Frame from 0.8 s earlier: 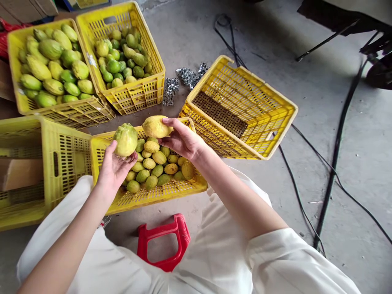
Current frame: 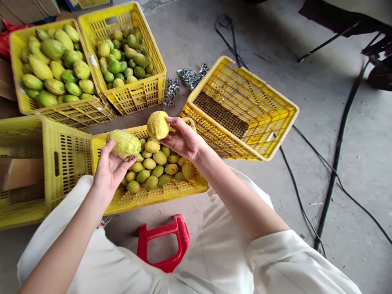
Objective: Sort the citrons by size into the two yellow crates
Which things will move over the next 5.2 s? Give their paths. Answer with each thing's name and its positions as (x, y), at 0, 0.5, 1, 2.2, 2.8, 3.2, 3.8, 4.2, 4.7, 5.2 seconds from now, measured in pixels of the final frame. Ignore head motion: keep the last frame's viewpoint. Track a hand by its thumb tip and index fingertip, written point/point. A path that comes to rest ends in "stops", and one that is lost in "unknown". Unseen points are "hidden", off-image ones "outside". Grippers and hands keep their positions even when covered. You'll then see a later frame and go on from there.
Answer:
right hand: (162, 117)/(164, 118) (167, 114)/(168, 119) (164, 115)/(165, 116) (165, 112)/(164, 114) (164, 113)/(164, 117) (167, 109)/(164, 118) (164, 112)/(163, 117) (162, 115)/(162, 119) (161, 113)/(164, 118) (161, 119)/(162, 121)

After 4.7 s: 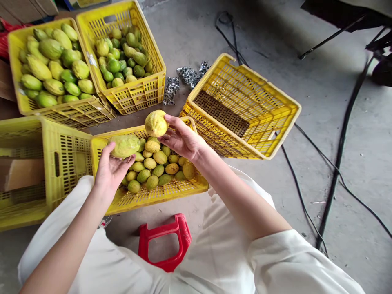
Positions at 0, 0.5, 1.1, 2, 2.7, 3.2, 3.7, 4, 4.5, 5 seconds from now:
large bumpy yellow-green citron: (125, 146) (124, 146) (131, 149) (123, 153) (117, 158) (89, 114) (58, 65) stops
small yellow citron: (156, 124) (158, 127) (167, 130) (136, 73) stops
left hand: (116, 141)/(116, 141) (114, 142)/(115, 140) (124, 145)/(123, 141) (101, 149)/(101, 154) (101, 150)/(98, 158) unknown
right hand: (160, 113)/(163, 118) (160, 118)/(161, 121) (159, 118)/(158, 123) (147, 146)/(151, 146) (162, 180)/(162, 181) (163, 180)/(161, 182) (161, 184)/(161, 187) (161, 182)/(160, 179) (159, 183)/(160, 179) (160, 184)/(161, 182)

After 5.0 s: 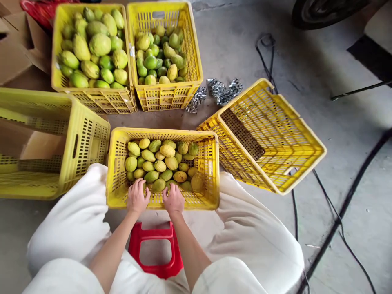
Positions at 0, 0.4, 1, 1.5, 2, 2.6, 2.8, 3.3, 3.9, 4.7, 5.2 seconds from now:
smooth yellow-green citron: (197, 182) (197, 182) (197, 182) (197, 182) (197, 182) (197, 182) (197, 182) (194, 176) (221, 178) (211, 184) (195, 176)
oblong greenish citron: (159, 185) (159, 185) (159, 185) (159, 185) (159, 185) (159, 185) (159, 185) (159, 185) (158, 180) (156, 181) (140, 165)
left hand: (146, 188)/(146, 181) (146, 188)/(147, 183) (146, 189)/(147, 184) (146, 189)/(147, 184) (146, 188)/(147, 184) (148, 188)/(148, 183) (148, 188)/(148, 184) (148, 187)/(147, 183) (164, 188)/(158, 175) (153, 186)/(148, 163) (135, 162)/(133, 158)
right hand: (167, 188)/(168, 186) (167, 189)/(168, 188) (168, 190)/(168, 188) (168, 189)/(168, 188) (168, 189)/(168, 187) (184, 173)/(186, 168) (185, 171)/(189, 166) (187, 172)/(191, 162) (224, 169)/(214, 167) (217, 168)/(207, 165) (203, 161)/(194, 162)

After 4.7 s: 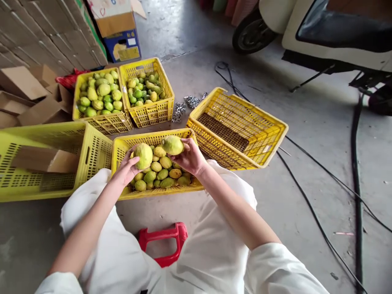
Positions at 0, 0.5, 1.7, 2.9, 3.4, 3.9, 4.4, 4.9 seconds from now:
oblong greenish citron: (142, 155) (130, 147) (139, 150) (138, 151) (138, 150) (134, 151) (134, 149) (138, 148)
left hand: (140, 158)/(138, 148) (128, 147)/(127, 145) (136, 151)/(134, 147) (135, 147)/(134, 146) (134, 149)/(135, 145) (128, 148)/(136, 146) (129, 147)/(132, 147) (132, 148)/(133, 144)

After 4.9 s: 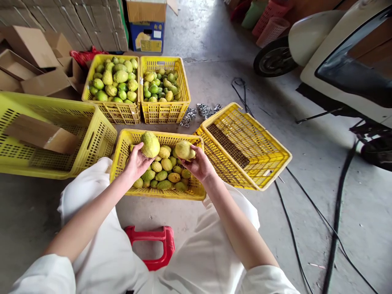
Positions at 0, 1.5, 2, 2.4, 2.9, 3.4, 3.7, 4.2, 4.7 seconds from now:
smooth yellow-green citron: (185, 149) (185, 148) (187, 146) (186, 146) (188, 144) (188, 141) stops
right hand: (188, 146)/(188, 145) (191, 145)/(187, 144) (192, 143)/(189, 141) (191, 140)/(190, 141) (195, 140)/(192, 141) (195, 139)/(192, 139) (195, 139)/(193, 139) (191, 138)/(189, 138) (189, 139)/(190, 139)

